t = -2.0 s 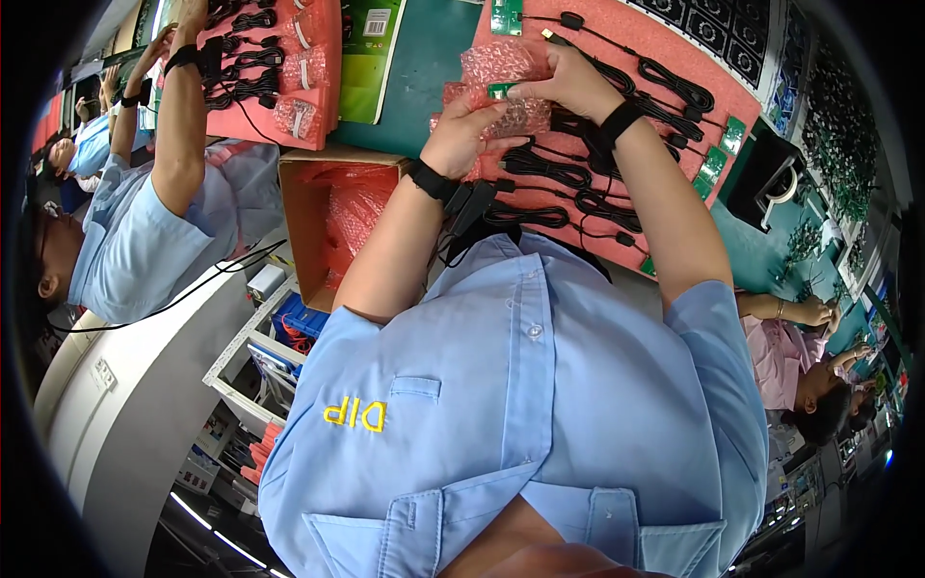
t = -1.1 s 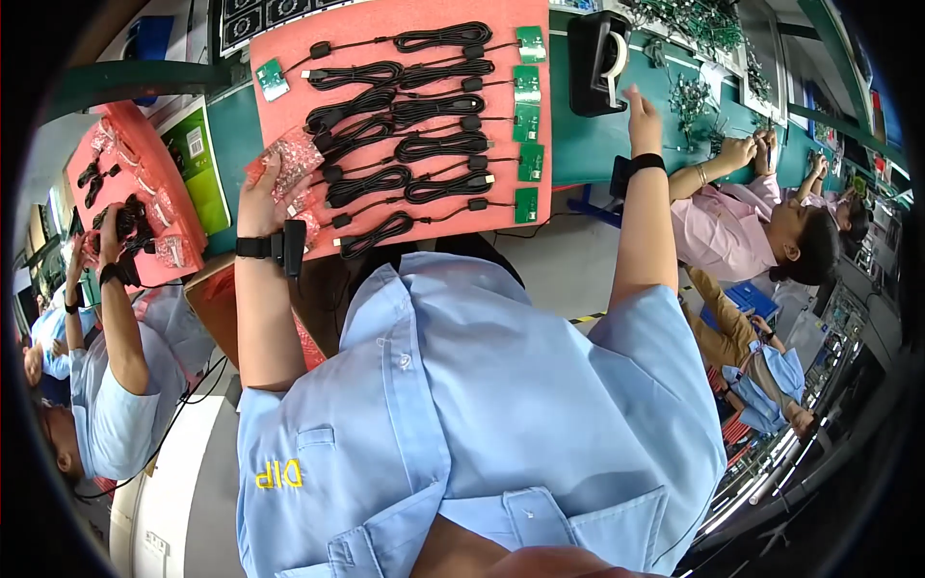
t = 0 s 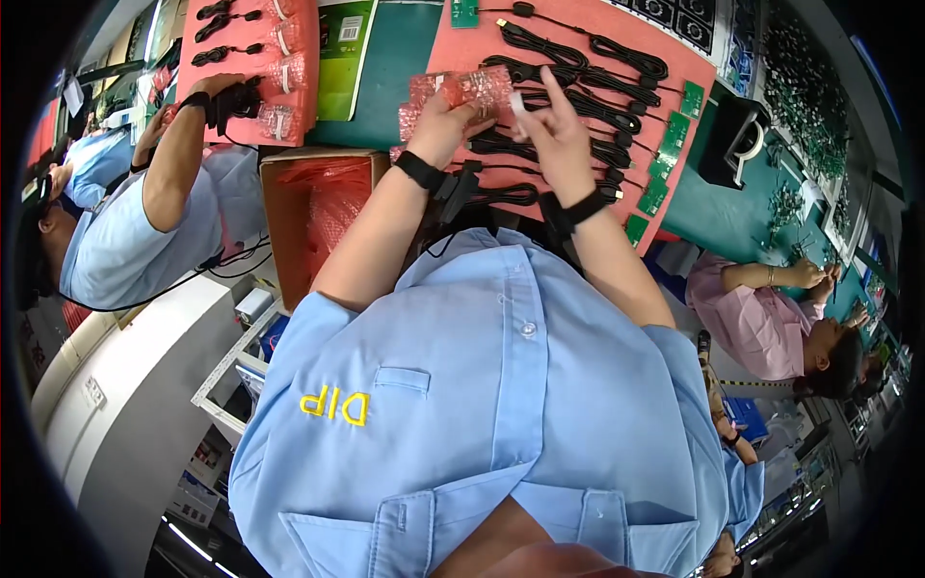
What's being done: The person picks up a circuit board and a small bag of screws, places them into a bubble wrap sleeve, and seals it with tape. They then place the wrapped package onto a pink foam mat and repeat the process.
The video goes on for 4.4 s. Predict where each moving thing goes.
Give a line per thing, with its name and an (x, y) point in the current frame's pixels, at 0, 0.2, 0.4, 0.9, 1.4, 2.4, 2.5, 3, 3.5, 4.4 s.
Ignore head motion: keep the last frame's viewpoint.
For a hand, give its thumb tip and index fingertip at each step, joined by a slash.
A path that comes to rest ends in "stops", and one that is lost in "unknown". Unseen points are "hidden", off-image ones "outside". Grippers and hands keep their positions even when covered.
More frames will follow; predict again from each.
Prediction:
pink bubble wrap sleeve: (481, 91) (477, 90) (478, 96) (467, 80) stops
strip of white tape: (517, 104) (494, 92) (493, 92) (491, 93) (487, 87) (485, 79) (485, 91) (477, 85) (471, 88) hidden
left hand: (475, 104)/(484, 89) (473, 104)/(480, 90) (466, 86)/(471, 85) (455, 60)/(466, 65) (457, 60)/(465, 66) (459, 79)/(465, 61) (460, 79)/(463, 63) (465, 74)/(467, 62) (447, 57)/(458, 58) (403, 100)/(395, 90)
right hand: (522, 114)/(537, 79) (482, 99)/(506, 68) (480, 104)/(501, 67) (489, 86)/(512, 76) (485, 89)/(492, 97) (479, 87)/(476, 92) (476, 88)/(476, 96) (470, 83)/(477, 103) (470, 98)/(481, 99) (476, 70)/(469, 58)

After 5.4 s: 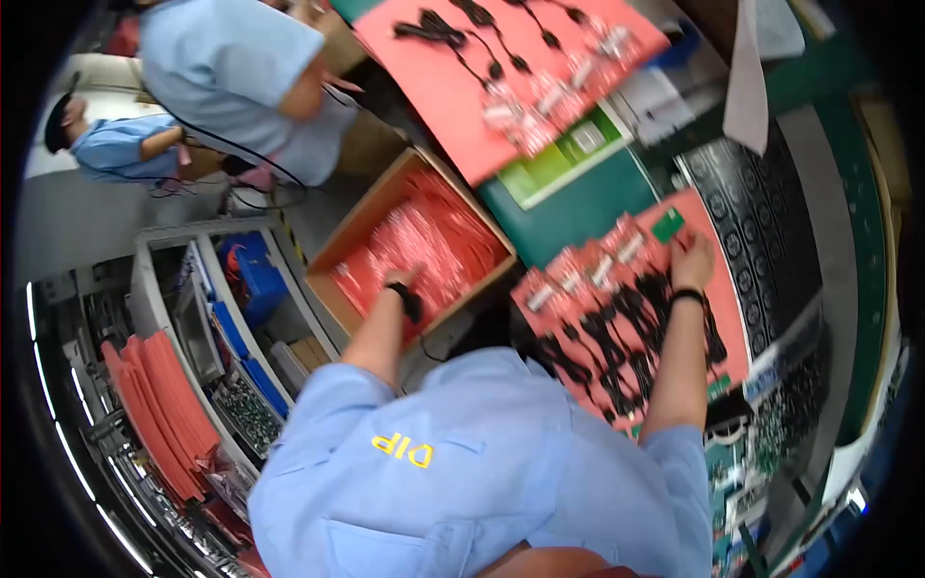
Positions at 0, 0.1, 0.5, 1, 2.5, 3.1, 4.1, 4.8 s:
green circuit board with cable: (668, 225) (669, 231) (678, 265) (683, 275) (664, 283) (664, 264) (662, 260) (675, 260)
pink bubble wrap sleeve: hidden hidden hidden hidden (632, 253) (647, 275) (643, 270) (666, 265)
left hand: (425, 262)/(405, 268) (425, 270)/(410, 272) (431, 270)/(414, 281) (400, 289)/(402, 289) (634, 277)/(638, 269) (649, 276)/(654, 275) (653, 252)/(652, 252) (670, 259)/(679, 246)
right hand: (680, 245)/(692, 242) (682, 250)/(692, 251) (690, 280)/(694, 282) (688, 292)/(692, 291) (678, 294)/(679, 285) (671, 277)/(670, 271) (659, 287)/(667, 274) (673, 262)/(677, 238)

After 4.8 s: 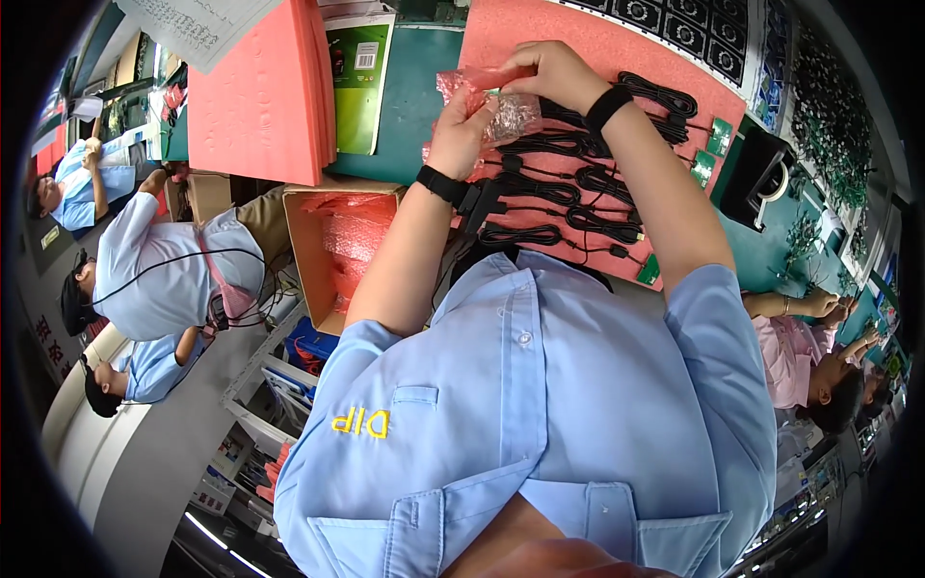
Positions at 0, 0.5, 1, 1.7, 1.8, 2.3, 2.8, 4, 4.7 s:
pink bubble wrap sleeve: (506, 107) (491, 105) (472, 82) (479, 102) (492, 104) (499, 100) (504, 107) (515, 104) (528, 101)
strip of white tape: hidden hidden hidden (735, 234) (723, 222) (532, 104) (498, 59) (518, 101) (523, 104)
left hand: (494, 101)/(495, 80) (498, 75)/(508, 82) (479, 81)/(485, 80) (489, 108)/(491, 97) (501, 126)/(499, 104) (511, 140)/(509, 108) (510, 130)/(509, 107) (513, 118)/(517, 101) (500, 93)/(506, 90)
right hand: (515, 95)/(498, 71) (528, 125)/(510, 105) (769, 209)/(766, 209) (736, 239)/(735, 237) (724, 234)/(722, 224) (531, 122)/(558, 80) (507, 95)/(494, 20) (512, 118)/(536, 84) (517, 133)/(518, 103)

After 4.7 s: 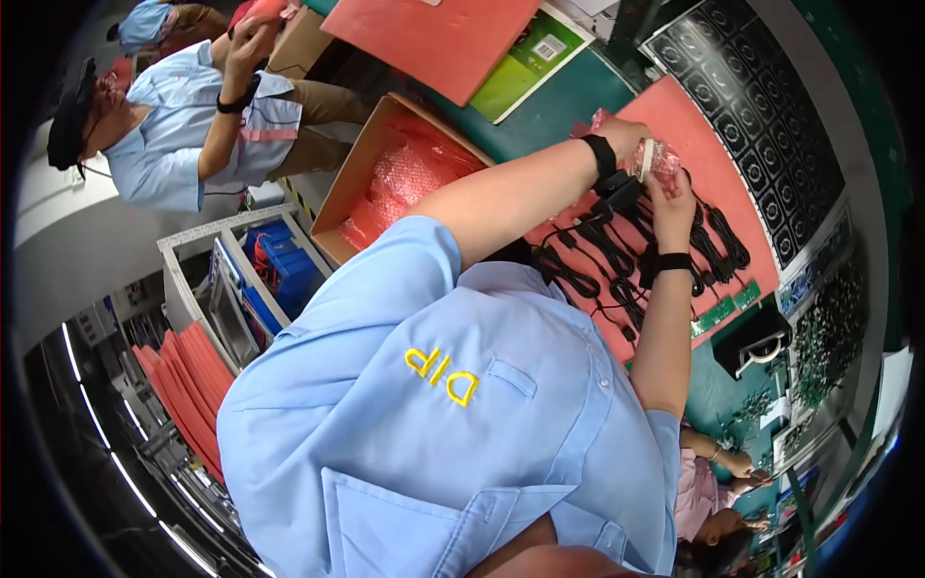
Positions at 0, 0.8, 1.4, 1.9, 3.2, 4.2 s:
pink bubble wrap sleeve: (653, 159) (641, 121) stops
pink bubble wrap sleeve: hidden hidden (578, 191) (694, 308) (740, 305) (735, 308)
strip of white tape: (647, 159) (644, 121) stops
left hand: (647, 140)/(648, 141) (429, 172)/(424, 181) (575, 191)/(578, 184) (703, 307)/(700, 301) (748, 293)/(744, 306) (742, 298)/(739, 305)
right hand: (647, 174)/(658, 156) (622, 225)/(635, 207) (745, 295)/(753, 291) (762, 280)/(771, 273) (742, 303)/(747, 300) (750, 304)/(753, 300)

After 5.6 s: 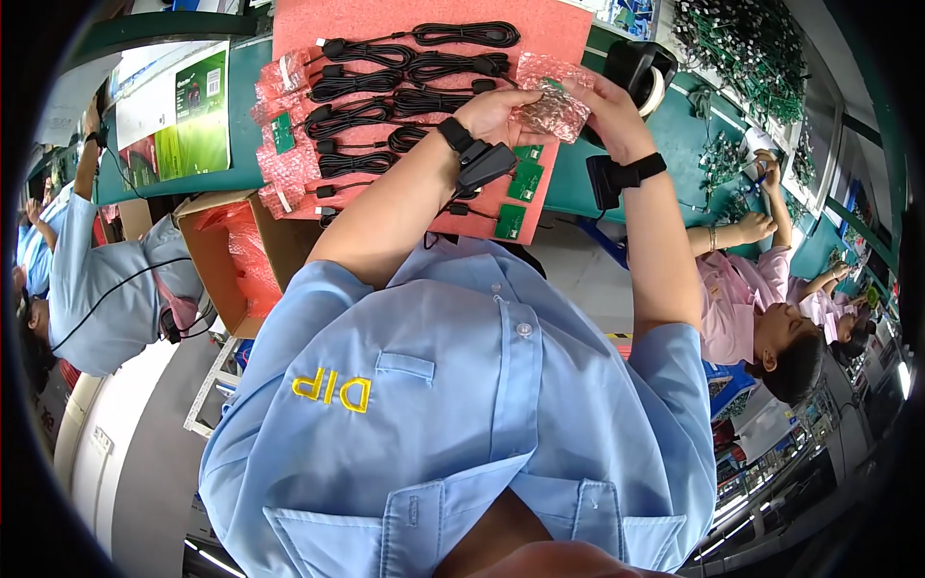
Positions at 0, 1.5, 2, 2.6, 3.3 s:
pink bubble wrap sleeve: (552, 97) (577, 98) (569, 96) (562, 93) (527, 85)
strip of white tape: hidden (637, 138) (592, 97) (554, 86) hidden
left hand: (538, 91)/(558, 101) (552, 74)/(559, 83) (553, 84)/(560, 85) (568, 71)/(575, 84) (263, 206)/(255, 203)
right hand: (573, 84)/(569, 66) (617, 151)/(612, 148) (579, 95)/(579, 86) (546, 103)/(563, 86) (518, 69)/(535, 33)

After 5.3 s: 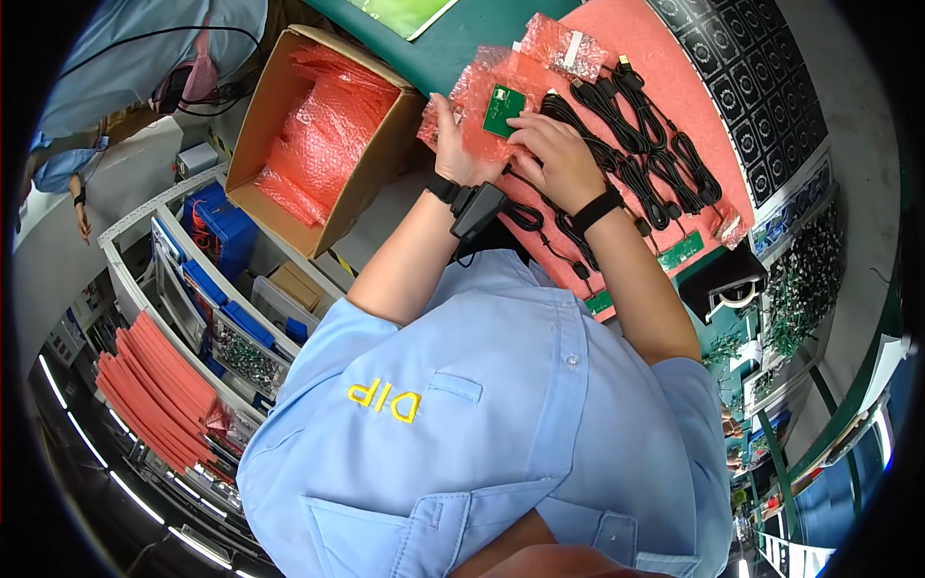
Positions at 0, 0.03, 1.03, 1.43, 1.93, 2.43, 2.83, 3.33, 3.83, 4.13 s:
pink bubble wrap sleeve: (506, 84) (506, 84) (524, 80) (529, 77) (510, 93) (506, 96) (518, 94) (527, 91) (539, 87) (532, 79)
green circuit board with cable: (504, 111) (503, 112) (520, 94) (523, 99) hidden hidden hidden hidden hidden hidden
strip of white tape: hidden hidden hidden hidden (513, 104) (499, 109) (517, 95) (524, 97) (534, 96) (524, 94)
left hand: (434, 93)/(507, 84) (434, 93)/(508, 84) (517, 107)/(528, 93) (514, 106)/(522, 84) (511, 100)/(523, 91) (490, 81)/(519, 87) (510, 93)/(529, 95) (521, 106)/(521, 97) (516, 101)/(524, 93) (518, 97)/(518, 106)
right hand: (521, 143)/(522, 136) (521, 143)/(522, 135) (530, 121)/(541, 108) (567, 69)/(563, 72) (534, 114)/(522, 95) (528, 126)/(510, 105) (540, 104)/(540, 82) (537, 89)/(533, 87) (552, 79)/(538, 81) (539, 83)/(540, 85)

